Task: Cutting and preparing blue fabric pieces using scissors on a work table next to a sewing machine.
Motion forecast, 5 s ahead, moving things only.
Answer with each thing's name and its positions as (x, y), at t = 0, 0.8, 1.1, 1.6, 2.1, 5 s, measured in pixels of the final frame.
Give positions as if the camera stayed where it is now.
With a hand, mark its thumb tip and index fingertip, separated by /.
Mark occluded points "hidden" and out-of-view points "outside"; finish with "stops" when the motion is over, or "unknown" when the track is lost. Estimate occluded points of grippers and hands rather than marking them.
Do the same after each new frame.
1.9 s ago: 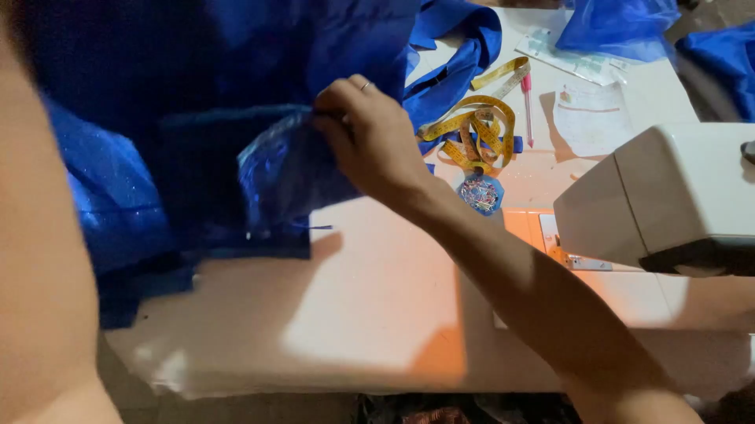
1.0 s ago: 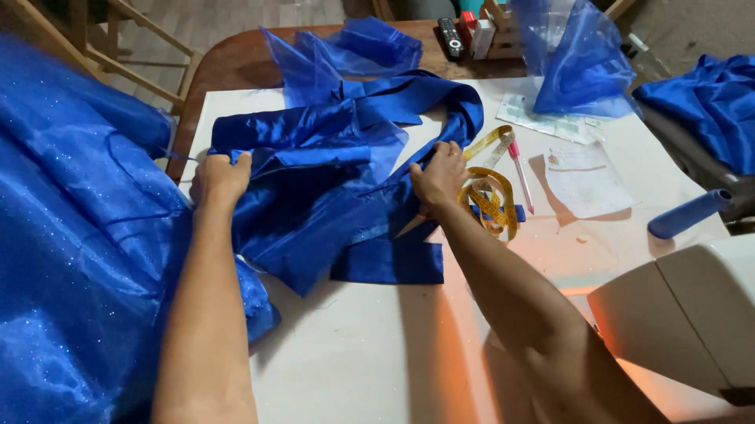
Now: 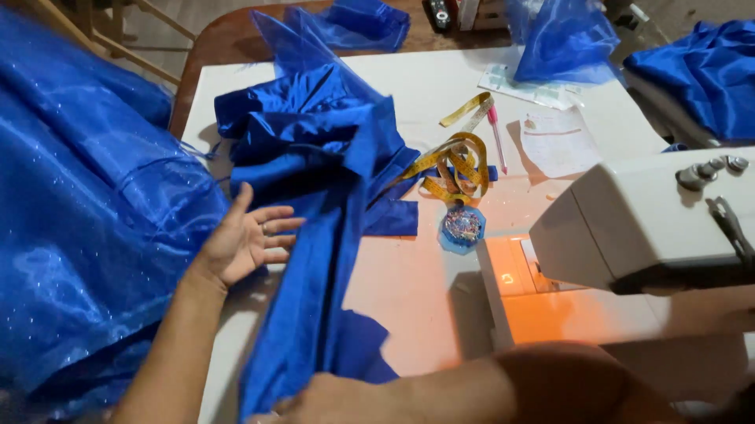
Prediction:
long blue satin strip: (324, 259) (374, 302) (347, 268) (337, 258) (349, 283) (451, 405)
left hand: (244, 186)/(291, 210) (375, 166)/(389, 168) (297, 114)/(291, 99) (267, 204)/(249, 201) (384, 370)/(380, 368) (329, 230)/(313, 235)
right hand: outside outside outside/(386, 368) (407, 391)/(406, 346) (423, 356)/(416, 309) (754, 393)/(751, 408)

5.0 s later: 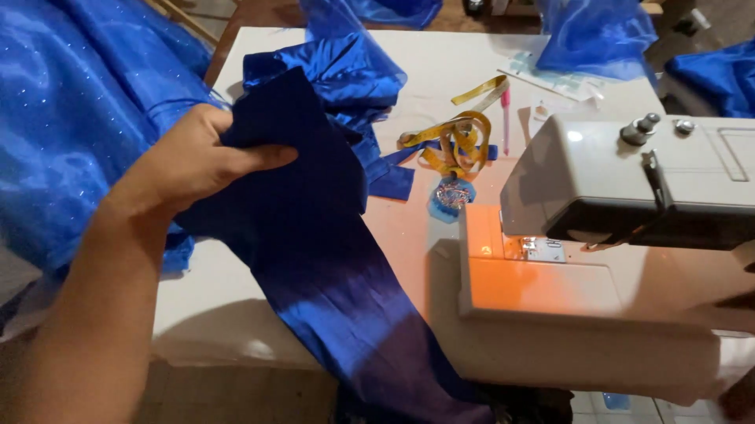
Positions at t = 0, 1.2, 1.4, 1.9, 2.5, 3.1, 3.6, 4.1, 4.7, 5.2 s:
long blue satin strip: (330, 265) (321, 269) (327, 275) (318, 261) (323, 312) (322, 327) (332, 350) (333, 345) (337, 355) (340, 358)
black-handled scissors: hidden (391, 289) (386, 281) (387, 273) (391, 232) stops
left hand: (297, 157)/(283, 160) (292, 123)/(289, 103) (278, 131)/(259, 109) (367, 317)/(345, 295) (369, 403)/(363, 404) (364, 276)/(383, 261) (355, 324)/(350, 309) (357, 304)/(362, 306) (365, 298)/(371, 298) (364, 299)/(367, 302)
right hand: (702, 393)/(697, 408) (406, 327)/(412, 310) (405, 321)/(403, 294) (399, 306)/(402, 288) (407, 261)/(408, 252) (377, 336)/(387, 327) (387, 350)/(387, 321) (373, 324)/(380, 329) (377, 320)/(384, 303) (377, 320)/(387, 302)

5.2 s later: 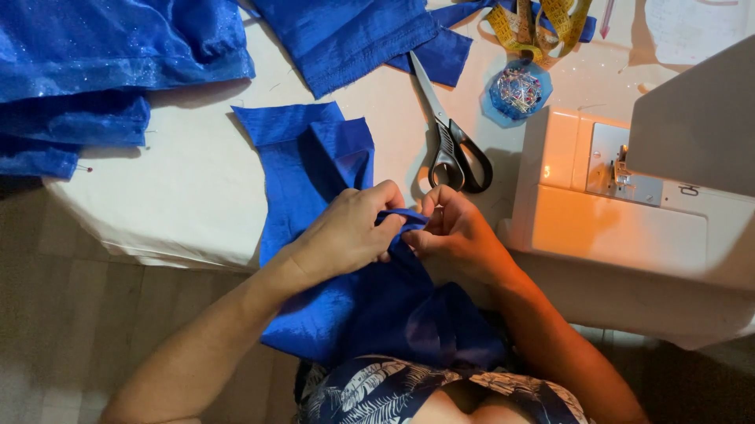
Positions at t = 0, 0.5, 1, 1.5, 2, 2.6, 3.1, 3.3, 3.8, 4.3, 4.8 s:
left hand: (399, 220)/(402, 223) (400, 222)/(404, 225) (403, 224)/(405, 228) (403, 224)/(405, 223) (401, 224)/(402, 223) (396, 213)/(400, 218) (396, 215)/(399, 220) (395, 237)/(400, 229) (387, 265)/(400, 264) (383, 266)/(389, 261) (379, 265)/(388, 262)
right hand: (406, 241)/(419, 220) (408, 241)/(422, 220) (404, 245)/(418, 224) (403, 250)/(417, 223) (409, 245)/(415, 223) (424, 232)/(412, 225) (408, 232)/(408, 245) (413, 234)/(415, 253) (410, 260)/(411, 273) (403, 249)/(399, 258) (404, 254)/(398, 260)

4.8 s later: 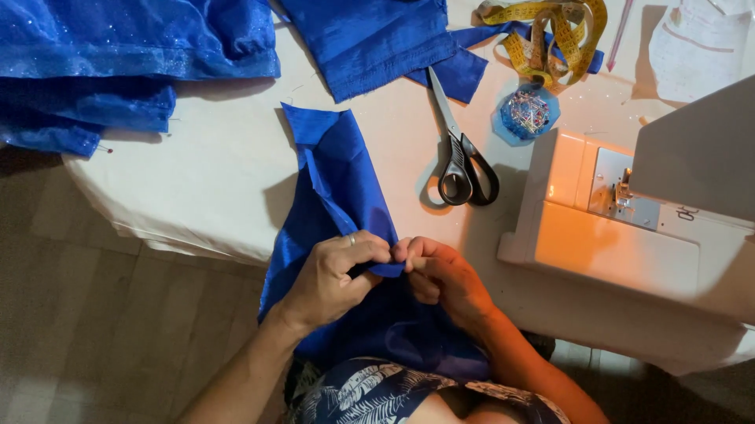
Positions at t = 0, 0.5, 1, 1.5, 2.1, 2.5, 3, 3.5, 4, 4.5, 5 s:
long blue satin strip: (375, 294) (373, 289) (367, 283) (351, 267) (333, 257) (334, 261) (337, 260) (332, 251) (333, 256) (342, 257) (351, 265)
left hand: (389, 268)/(399, 264) (384, 262)/(388, 259) (366, 257)/(389, 260) (327, 239)/(355, 238) (275, 241)/(260, 221) (320, 219)/(305, 232) (336, 244)/(317, 250) (317, 211)/(308, 244) (346, 242)/(317, 262) (302, 229)/(284, 177) (361, 192)/(349, 209)
right hand: (414, 259)/(407, 264) (421, 265)/(413, 271) (419, 275)/(414, 285) (426, 277)/(418, 293) (355, 258)/(354, 259) (352, 265)/(342, 255) (353, 270)/(341, 258) (351, 271)/(336, 258) (353, 272)/(340, 260) (370, 247)/(362, 231) (400, 228)/(396, 239)

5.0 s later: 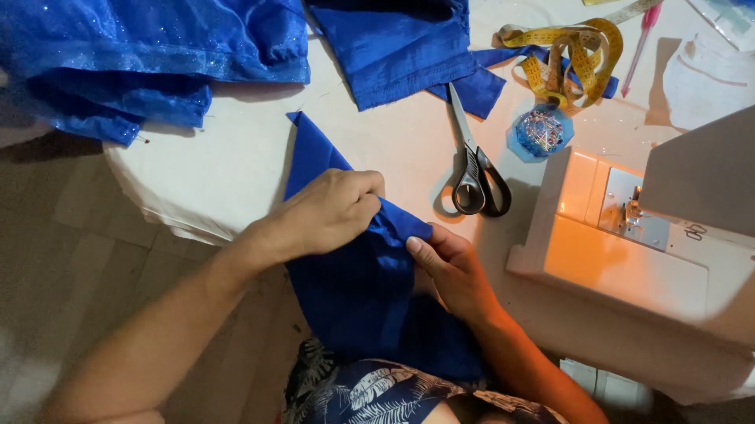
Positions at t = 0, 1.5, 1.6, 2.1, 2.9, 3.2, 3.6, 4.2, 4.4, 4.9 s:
long blue satin strip: (360, 265) (357, 281) (359, 283) (361, 272) (354, 259) (331, 239) (332, 245) (339, 231) stops
black-handled scissors: (471, 154) (471, 154) (471, 154) (471, 154) (468, 157) (468, 158) (462, 170) (446, 319) (424, 290) (402, 277)
left hand: (375, 196)/(362, 211) (350, 262)/(336, 273) (346, 256)/(330, 268) (313, 234)/(304, 244) (327, 145)/(341, 137) (370, 159)/(383, 111) (346, 168)/(351, 150) (376, 118)/(383, 119) (382, 115)/(384, 124) (378, 118)/(382, 129)
right hand: (409, 234)/(404, 245) (404, 271)/(400, 278) (407, 270)/(405, 278) (408, 263)/(408, 279) (468, 207)/(471, 191) (459, 199)/(482, 176) (454, 218)/(478, 197) (480, 383)/(427, 353) (431, 356)/(410, 334) (395, 324)/(378, 299)

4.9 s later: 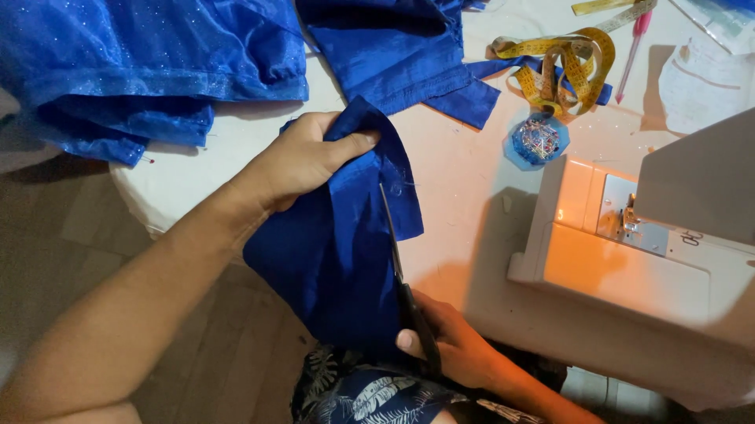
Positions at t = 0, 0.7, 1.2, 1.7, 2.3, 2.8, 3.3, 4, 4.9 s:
long blue satin strip: (336, 241) (331, 243) (331, 242) (331, 242) (330, 242) (330, 241) (329, 243) (332, 249) (318, 232)
black-handled scissors: (403, 289) (403, 277) (403, 279) (403, 280) (402, 281) (402, 282) (402, 281) (402, 269) (398, 275)
left hand: (376, 134)/(380, 144) (372, 137)/(378, 147) (371, 139)/(378, 145) (371, 140)/(376, 148) (370, 139)/(374, 146) (369, 137)/(376, 142) (367, 139)/(373, 143) (372, 145)/(377, 151) (359, 108)/(354, 110)
right hand: (398, 335)/(381, 310) (403, 323)/(397, 316) (402, 324)/(406, 323) (403, 326)/(404, 326) (401, 325)/(403, 327) (398, 326)/(402, 330) (396, 326)/(403, 330) (398, 315)/(402, 321) (399, 321)/(393, 316)

